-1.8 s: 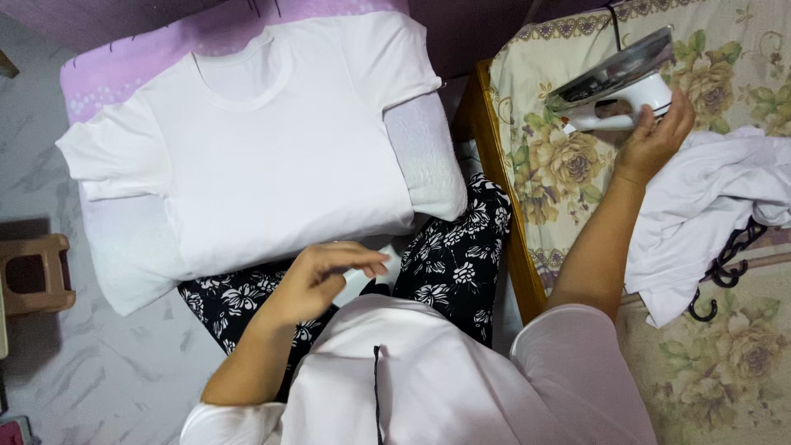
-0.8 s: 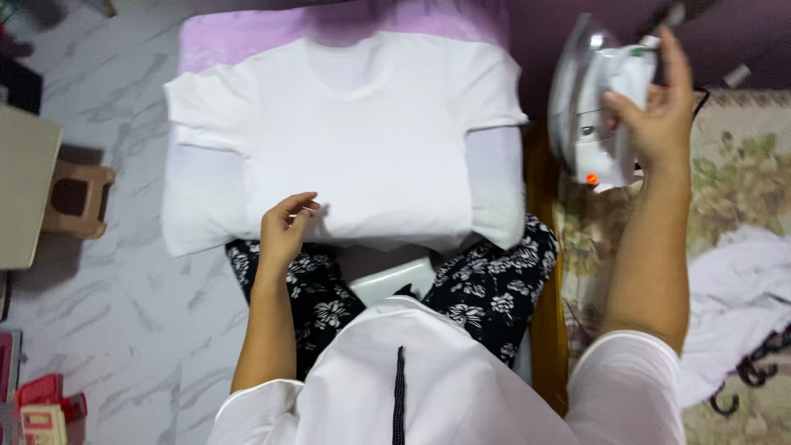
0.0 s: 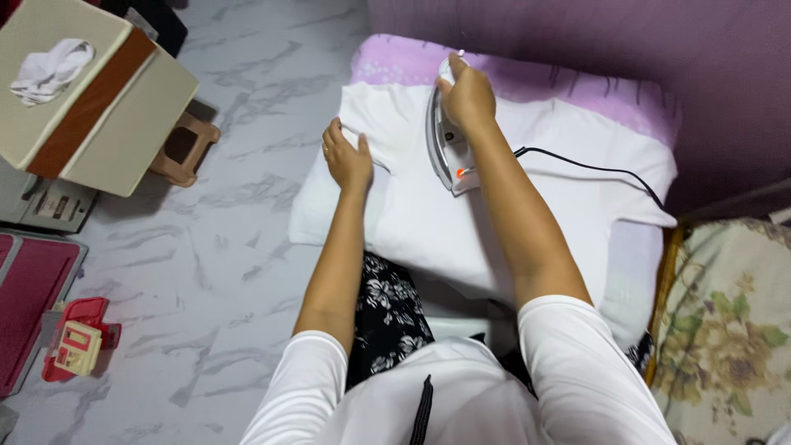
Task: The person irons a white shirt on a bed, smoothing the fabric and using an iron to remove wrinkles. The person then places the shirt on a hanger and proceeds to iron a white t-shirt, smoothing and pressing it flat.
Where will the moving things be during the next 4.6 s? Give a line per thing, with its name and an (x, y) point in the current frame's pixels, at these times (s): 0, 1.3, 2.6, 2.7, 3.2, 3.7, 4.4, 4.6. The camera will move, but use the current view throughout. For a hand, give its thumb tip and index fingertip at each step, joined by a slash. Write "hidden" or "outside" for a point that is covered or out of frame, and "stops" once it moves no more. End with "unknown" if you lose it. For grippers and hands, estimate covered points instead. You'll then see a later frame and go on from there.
white electric clothes iron: (457, 133) (469, 144) (467, 125) (463, 129) (453, 182) (457, 170) (552, 224) (505, 172)
left hand: (363, 136)/(339, 118) (355, 134)/(359, 110) (353, 146)/(352, 104) (354, 145)/(353, 103) (355, 140)/(348, 99) stops
right hand: (438, 84)/(454, 54) (445, 101)/(454, 69) (459, 64)/(481, 35) (459, 69)/(482, 42) (440, 131)/(459, 102) (443, 119)/(460, 86) (524, 205)/(524, 166) (478, 145)/(483, 108)

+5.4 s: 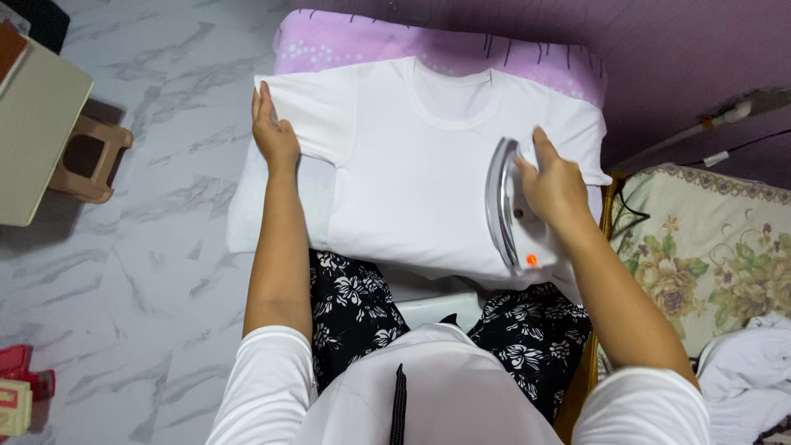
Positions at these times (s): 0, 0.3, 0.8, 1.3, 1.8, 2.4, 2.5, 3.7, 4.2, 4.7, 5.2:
white electric clothes iron: (524, 208) (511, 138) (506, 215) (485, 173) (539, 244) (527, 220) (523, 205) (511, 112) (517, 282) (519, 203) (449, 209)
left hand: (279, 129)/(263, 84) (278, 130)/(263, 84) (279, 127)/(270, 85) (277, 125)/(286, 95) (500, 122)/(510, 107) (481, 72)/(505, 29) (469, 71)/(485, 26) (413, 138)/(417, 124) (412, 140)/(416, 126) (391, 191)/(391, 156) (302, 237)/(296, 232)
right hand: (519, 164)/(540, 132) (511, 84)/(539, 56) (494, 178)/(508, 141) (479, 118)/(504, 84) (549, 209)/(576, 172) (534, 183)/(557, 151) (532, 165)/(558, 135) (517, 59)/(550, 30) (504, 249)/(529, 210) (506, 161)/(533, 117) (438, 214)/(410, 172)

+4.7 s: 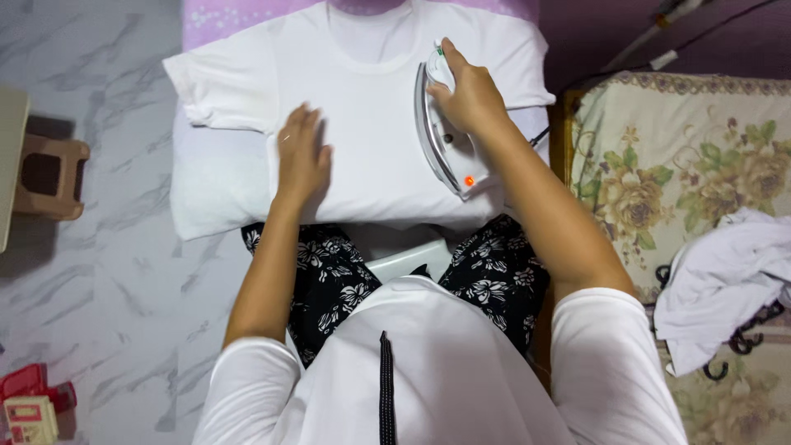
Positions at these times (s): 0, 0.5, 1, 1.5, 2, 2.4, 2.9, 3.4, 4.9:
white electric clothes iron: (450, 130) (380, 152) (374, 152) (321, 128) (336, 119) (300, 129) (331, 120) (266, 151) (373, 176)
left hand: (328, 149)/(317, 113) (258, 216)/(252, 212) (285, 221)/(280, 214) (292, 231)/(288, 231) (291, 233)/(285, 234) stops
right hand: (425, 88)/(442, 34) (370, 159)/(330, 123) (365, 160)/(320, 121) (300, 146)/(262, 101) (310, 127)/(287, 89) (276, 143)/(247, 111) (310, 130)/(284, 101) (233, 163)/(211, 124) (358, 192)/(337, 152)

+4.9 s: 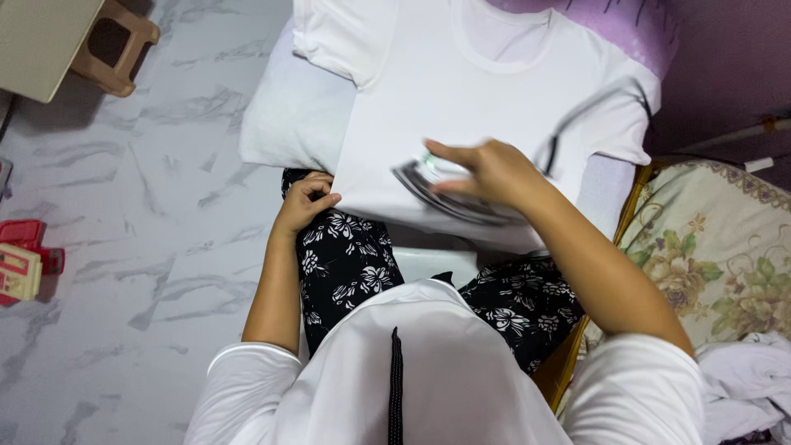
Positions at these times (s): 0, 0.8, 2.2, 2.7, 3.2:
white electric clothes iron: (460, 188) (500, 155) (694, 300) (597, 249) (593, 243)
left hand: (338, 199)/(330, 200) (337, 198)/(324, 200) (475, 298)/(486, 294) (475, 215)/(487, 210) (471, 178)/(483, 146)
right hand: (439, 198)/(432, 148) (478, 146)/(468, 98) (688, 283)/(730, 238) (611, 206)/(651, 181) (611, 191)/(657, 174)

